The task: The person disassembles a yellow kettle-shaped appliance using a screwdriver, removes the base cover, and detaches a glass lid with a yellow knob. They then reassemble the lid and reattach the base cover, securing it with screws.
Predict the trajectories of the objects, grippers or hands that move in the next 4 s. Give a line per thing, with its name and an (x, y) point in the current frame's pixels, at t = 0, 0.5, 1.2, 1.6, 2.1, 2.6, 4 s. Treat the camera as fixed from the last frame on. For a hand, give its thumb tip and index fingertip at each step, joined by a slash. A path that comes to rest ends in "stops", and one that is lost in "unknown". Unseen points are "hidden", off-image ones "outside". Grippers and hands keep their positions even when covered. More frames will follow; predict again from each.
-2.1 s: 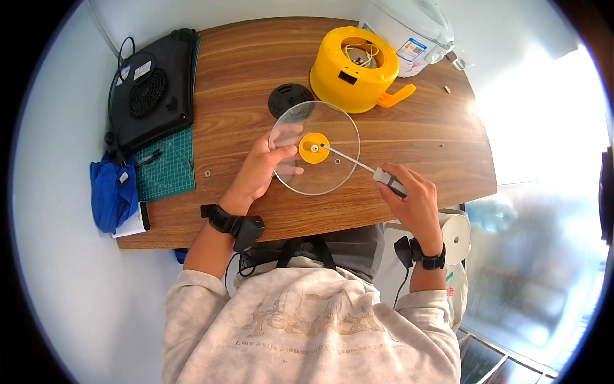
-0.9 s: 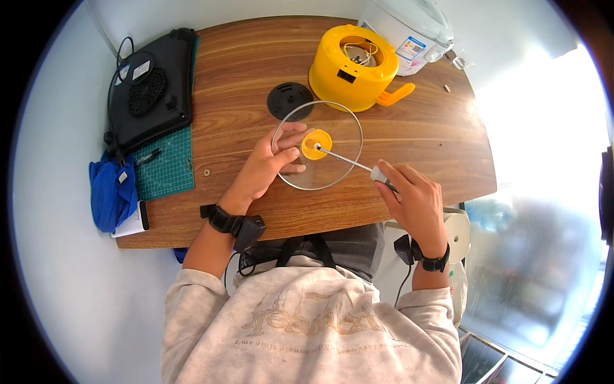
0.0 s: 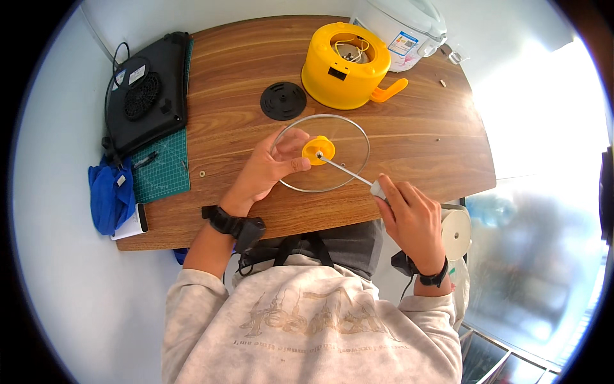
glass lid with yellow knob: (319, 152) (314, 146) (304, 131) (300, 133) (299, 136) (298, 135) (303, 132)
screwdriver with grey and black handle: (372, 185) (366, 187) (346, 191) (355, 189) (366, 180) stops
left hand: (305, 160)/(307, 135) (302, 154)/(298, 130) (292, 142)/(285, 125) (289, 141)/(280, 122) (289, 146)/(278, 122) (288, 146)/(275, 121) (291, 144)/(282, 123)
right hand: (379, 200)/(384, 178) (370, 202)/(379, 180) (352, 197)/(342, 202) (358, 201)/(359, 185) (368, 195)/(375, 168) stops

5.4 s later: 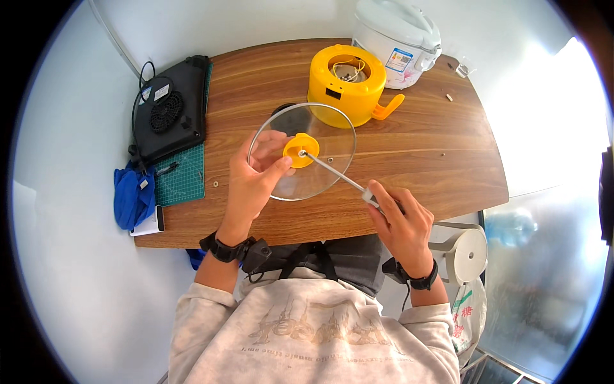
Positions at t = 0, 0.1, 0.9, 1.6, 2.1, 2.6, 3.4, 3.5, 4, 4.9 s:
glass lid with yellow knob: (301, 152) (302, 152) (303, 155) (303, 154) (307, 154) (307, 152) (301, 155) (303, 155) (307, 161) (310, 163)
screwdriver with grey and black handle: (365, 191) (366, 191) (355, 192) (356, 191) (356, 192) (349, 204) (360, 202) (362, 202) (363, 193) (363, 192)
left hand: (289, 159)/(282, 134) (289, 159)/(282, 135) (291, 163)/(285, 139) (290, 162)/(284, 139) (296, 161)/(291, 139) (296, 164)/(291, 147) (290, 163)/(282, 140) (291, 164)/(283, 140) (294, 168)/(287, 143) (297, 169)/(292, 146)
right hand: (372, 205)/(374, 184) (376, 203)/(376, 184) (365, 208)/(359, 190) (368, 208)/(359, 191) (368, 211)/(360, 190) (355, 215)/(342, 197) (366, 217)/(365, 196) (367, 217)/(366, 196) (375, 210)/(368, 188) (381, 213)/(368, 189)

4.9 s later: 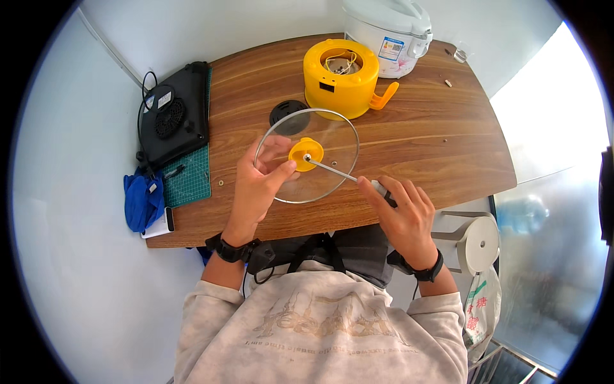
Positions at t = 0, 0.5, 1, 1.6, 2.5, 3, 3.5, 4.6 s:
glass lid with yellow knob: (307, 156) (303, 161) (298, 151) (297, 160) (296, 161) (294, 161) (295, 161) (298, 139)
screwdriver with grey and black handle: (361, 181) (350, 187) (341, 202) (354, 190) (352, 194) (348, 195) (350, 194) (340, 190)
left hand: (295, 163)/(288, 140) (291, 166)/(289, 150) (287, 161)/(285, 146) (285, 164)/(281, 146) (283, 166)/(277, 144) (283, 166)/(275, 144) (282, 166)/(275, 143) (284, 150)/(282, 133)
right hand: (381, 201)/(365, 177) (371, 212)/(354, 184) (344, 205)/(329, 191) (358, 204)/(355, 185) (356, 206)/(355, 193) (353, 208)/(350, 196) (355, 206)/(353, 194) (346, 192)/(333, 189)

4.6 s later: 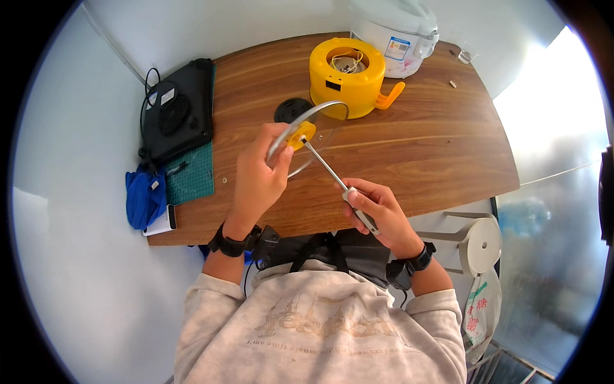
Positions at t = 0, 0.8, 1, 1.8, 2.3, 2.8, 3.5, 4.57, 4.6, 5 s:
glass lid with yellow knob: (304, 137) (331, 142) (324, 135) (306, 138) (301, 153) (308, 157) (307, 159) (317, 165) (318, 165) (312, 162)
screwdriver with grey and black handle: (345, 189) (401, 150) (381, 154) (348, 180) (361, 188) (350, 188) (351, 187) (360, 183) (360, 183) (356, 196)
left hand: (290, 148)/(288, 131) (296, 148)/(317, 122) (311, 145)/(319, 123) (299, 133)/(305, 134) (294, 138)/(304, 146) (310, 170)/(315, 149) (302, 137)/(311, 153) (305, 146)/(316, 133) (306, 148)/(317, 134) (301, 148)/(311, 135)
right hand: (352, 192)/(338, 189) (371, 152)/(374, 142) (355, 157)/(360, 151) (343, 187)/(344, 179) (364, 201)/(360, 183) (359, 205)/(350, 186) (361, 201)/(351, 184) (373, 196)/(358, 179) (373, 196)/(360, 179) (358, 207)/(353, 188)

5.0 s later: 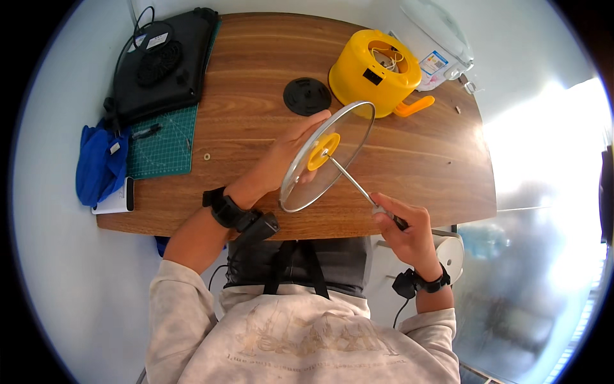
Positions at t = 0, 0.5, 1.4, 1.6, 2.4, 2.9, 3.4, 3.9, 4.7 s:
glass lid with yellow knob: (326, 155) (334, 153) (334, 129) (336, 124) (339, 131) (338, 131) (337, 130) (337, 138) (332, 124)
screwdriver with grey and black handle: (373, 203) (370, 204) (370, 186) (378, 183) (384, 178) (379, 177) (379, 176) (379, 179) (355, 185)
left hand: (319, 135)/(329, 124) (334, 126)/(328, 135) (320, 131)/(333, 108) (315, 139)/(333, 103) (319, 154)/(337, 111) (314, 124)/(340, 111) (311, 110)/(340, 109) (323, 129)/(342, 116) (314, 118)/(333, 100)
right hand: (374, 216)/(371, 194) (383, 203)/(356, 199) (368, 199)/(371, 173) (376, 195)/(379, 169) (381, 190)/(385, 170) (383, 191)/(383, 171) (384, 191)/(383, 170) (384, 199)/(383, 173) (363, 189)/(345, 178)

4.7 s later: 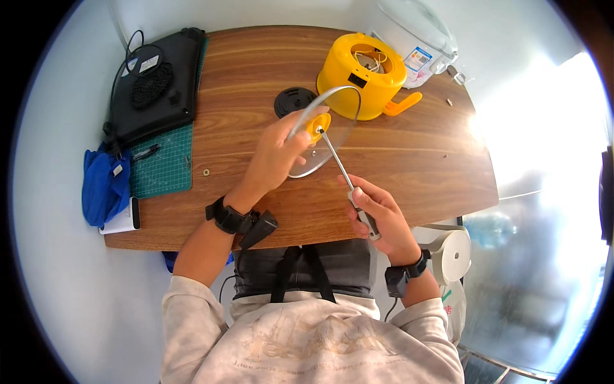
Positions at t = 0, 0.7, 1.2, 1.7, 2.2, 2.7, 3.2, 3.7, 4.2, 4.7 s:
glass lid with yellow knob: (321, 131) (325, 138) (325, 138) (325, 141) (331, 154) (328, 143) (325, 133) (266, 96) (242, 81) (234, 80)
screwdriver with grey and black handle: (350, 187) (375, 178) (373, 175) (376, 172) (375, 194) (361, 198) (356, 194) (395, 183) (402, 164) (396, 170)
left hand: (303, 127)/(321, 107) (299, 117)/(328, 114) (300, 119)/(327, 116) (307, 126)/(329, 118) (319, 155)/(336, 135) (318, 152)/(329, 125) (302, 138)/(323, 111) (225, 84)/(246, 79) (213, 77)/(228, 76) (214, 79)/(224, 81)
right hand: (358, 190)/(340, 181) (375, 193)/(376, 172) (383, 190)/(377, 170) (388, 187)/(379, 166) (382, 214)/(378, 185) (365, 202)/(351, 188) (366, 196)/(342, 186) (393, 197)/(401, 184) (401, 176)/(409, 163) (395, 180)/(403, 167)

